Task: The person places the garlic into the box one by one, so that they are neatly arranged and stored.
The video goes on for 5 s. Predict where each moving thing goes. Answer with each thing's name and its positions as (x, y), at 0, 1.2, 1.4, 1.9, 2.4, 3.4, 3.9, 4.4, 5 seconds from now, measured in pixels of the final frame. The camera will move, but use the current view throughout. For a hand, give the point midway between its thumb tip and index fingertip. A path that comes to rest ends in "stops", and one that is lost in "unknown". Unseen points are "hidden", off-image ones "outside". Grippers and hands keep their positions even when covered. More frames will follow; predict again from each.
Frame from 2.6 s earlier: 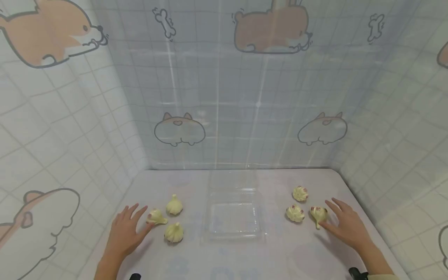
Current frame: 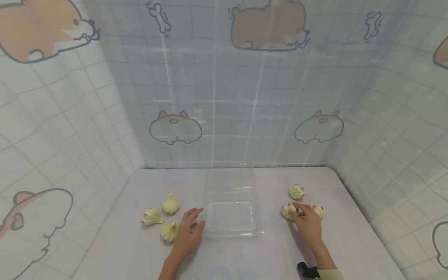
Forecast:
garlic bulb: (288, 211) (279, 217) (277, 214) (267, 209) (248, 209) (216, 221) (212, 224) stops
right hand: (287, 210) (276, 210) (274, 208) (262, 202) (243, 205) (209, 216) (205, 219) stops

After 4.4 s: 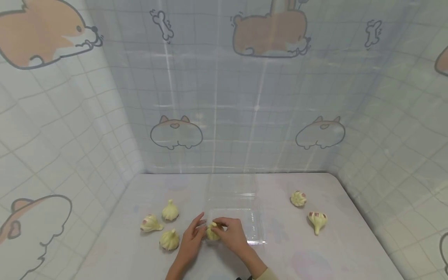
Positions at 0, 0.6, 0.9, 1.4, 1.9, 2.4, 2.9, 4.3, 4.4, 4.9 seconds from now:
right hand: (205, 228) (205, 228) (205, 228) (207, 227) (234, 220) (270, 217) (304, 224) (315, 232) stops

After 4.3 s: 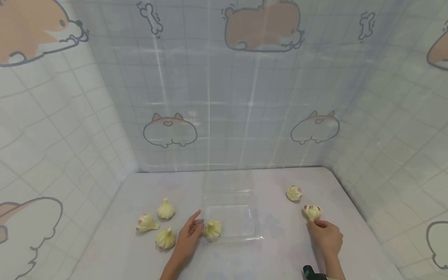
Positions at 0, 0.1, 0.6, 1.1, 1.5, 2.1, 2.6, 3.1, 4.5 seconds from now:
garlic bulb: (312, 212) (311, 212) (306, 211) (301, 218) (285, 209) (260, 206) (244, 204) (231, 204) (213, 209)
right hand: (310, 227) (310, 227) (312, 226) (303, 212) (286, 203) (258, 199) (240, 196) (225, 197) (206, 203)

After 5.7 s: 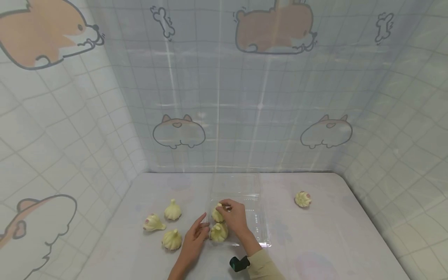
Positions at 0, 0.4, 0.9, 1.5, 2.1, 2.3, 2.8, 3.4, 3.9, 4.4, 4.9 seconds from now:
right hand: (211, 208) (211, 209) (211, 209) (211, 209) (216, 204) (224, 200) (250, 189) (287, 182) (307, 184) (312, 193) (307, 195)

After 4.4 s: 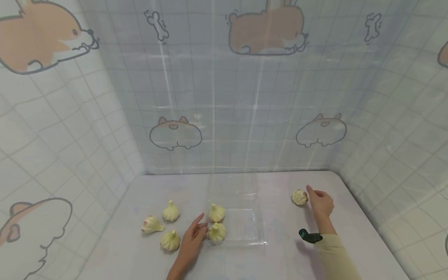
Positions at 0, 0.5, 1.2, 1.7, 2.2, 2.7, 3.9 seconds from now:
garlic bulb: (300, 198) (299, 197) (295, 198) (288, 200) (282, 202) (277, 201) (248, 214)
right hand: (308, 191) (303, 194) (294, 197) (288, 197) (282, 196) (275, 195) (244, 209)

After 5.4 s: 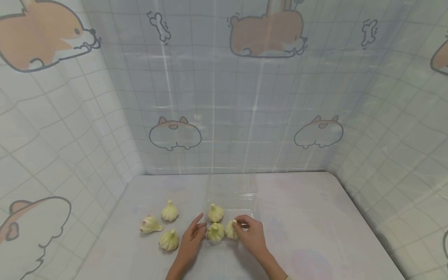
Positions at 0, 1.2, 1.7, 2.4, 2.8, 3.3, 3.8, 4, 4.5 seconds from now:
right hand: (227, 225) (225, 227) (225, 227) (231, 223) (245, 216) (254, 214) stops

